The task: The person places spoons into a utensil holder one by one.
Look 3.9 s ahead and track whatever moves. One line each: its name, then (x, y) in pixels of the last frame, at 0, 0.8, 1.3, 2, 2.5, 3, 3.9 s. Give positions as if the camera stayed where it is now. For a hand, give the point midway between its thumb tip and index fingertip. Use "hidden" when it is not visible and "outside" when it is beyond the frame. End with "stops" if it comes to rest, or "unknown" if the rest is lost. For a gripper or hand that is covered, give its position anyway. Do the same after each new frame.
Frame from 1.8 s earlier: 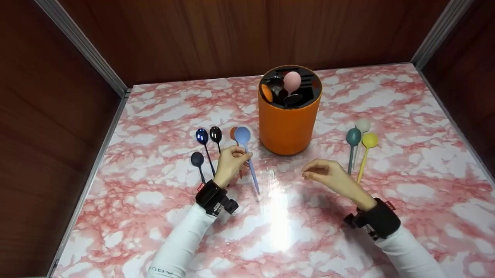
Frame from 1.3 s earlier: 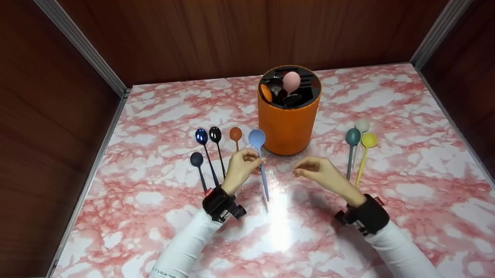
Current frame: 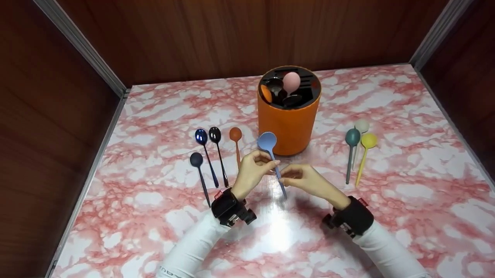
light blue plastic spoon: (274, 161) (276, 163) (283, 158) (300, 132) (311, 109) (320, 84) (314, 50)
left hand: (280, 159) (282, 163) (277, 165) (265, 172) (257, 174) (254, 174) (253, 173)
right hand: (284, 176) (284, 177) (290, 172) (303, 149) (312, 128) (317, 106) (313, 75)

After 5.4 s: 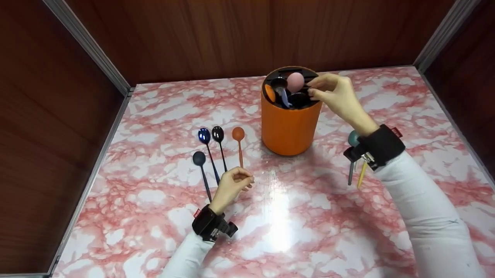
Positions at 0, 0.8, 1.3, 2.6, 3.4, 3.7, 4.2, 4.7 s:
left hand: (256, 175) (257, 175) (257, 174) (255, 173) (252, 164) (247, 157) (243, 146) (243, 144)
right hand: (313, 86) (319, 93) (321, 101) (311, 136) (310, 153) (310, 159) (313, 165) (314, 167)

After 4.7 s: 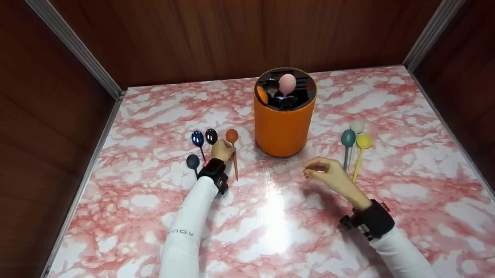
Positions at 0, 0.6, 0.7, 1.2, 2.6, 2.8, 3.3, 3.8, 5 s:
burnt orange plastic spoon: (234, 153) (234, 153) (234, 153) (233, 154) (251, 154) (255, 157) (266, 161) (269, 160) (280, 158)
left hand: (237, 145) (237, 148) (238, 147) (238, 147) (256, 148) (260, 151) (270, 155) (274, 156) (275, 161)
right hand: (308, 167) (309, 168) (309, 168) (308, 168) (301, 166) (297, 167) (287, 171) (284, 174) (287, 171)

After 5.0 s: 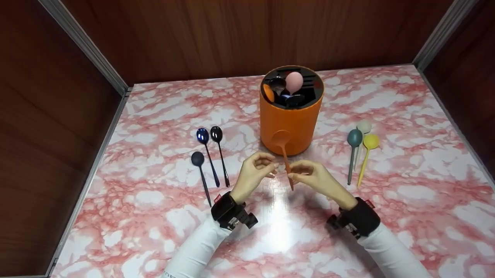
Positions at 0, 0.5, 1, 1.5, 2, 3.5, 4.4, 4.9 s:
burnt orange plastic spoon: (285, 157) (302, 136) (314, 111) (326, 87) (335, 56) (308, 66) (278, 77) (278, 77)
left hand: (280, 159) (271, 164) (265, 165) (258, 166) (257, 167) (254, 170) stops
right hand: (292, 170) (307, 150) (316, 129) (323, 109) (326, 83) (307, 84) (324, 90) (326, 102)

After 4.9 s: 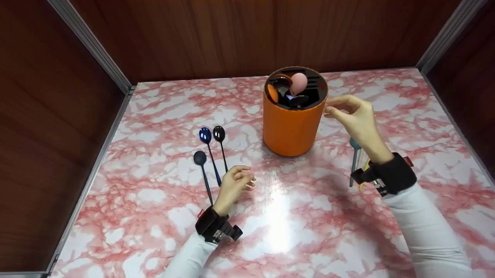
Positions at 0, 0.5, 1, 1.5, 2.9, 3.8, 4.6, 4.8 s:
left hand: (256, 169) (254, 167) (251, 166) (243, 159) (227, 143) stops
right hand: (330, 103) (324, 121) (317, 141) (316, 155) (322, 165) (324, 169) stops

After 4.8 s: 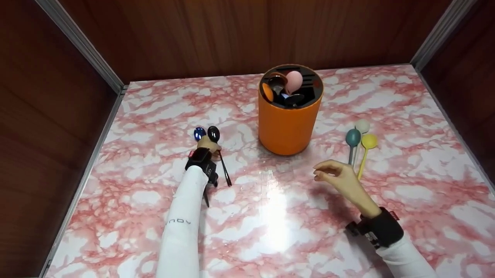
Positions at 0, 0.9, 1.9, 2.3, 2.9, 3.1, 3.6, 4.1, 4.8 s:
glossy black metal spoon: (220, 154) (222, 154) (238, 159) (248, 163) (254, 163) (257, 163) (264, 164) (272, 164) (277, 165)
left hand: (223, 145) (226, 146) (242, 151) (252, 154) (258, 155) (260, 155) (267, 156) (275, 157) (281, 158)
right hand: (319, 169) (318, 170) (314, 170) (312, 171) (310, 171) (308, 171) (298, 174) (290, 179) (287, 182)

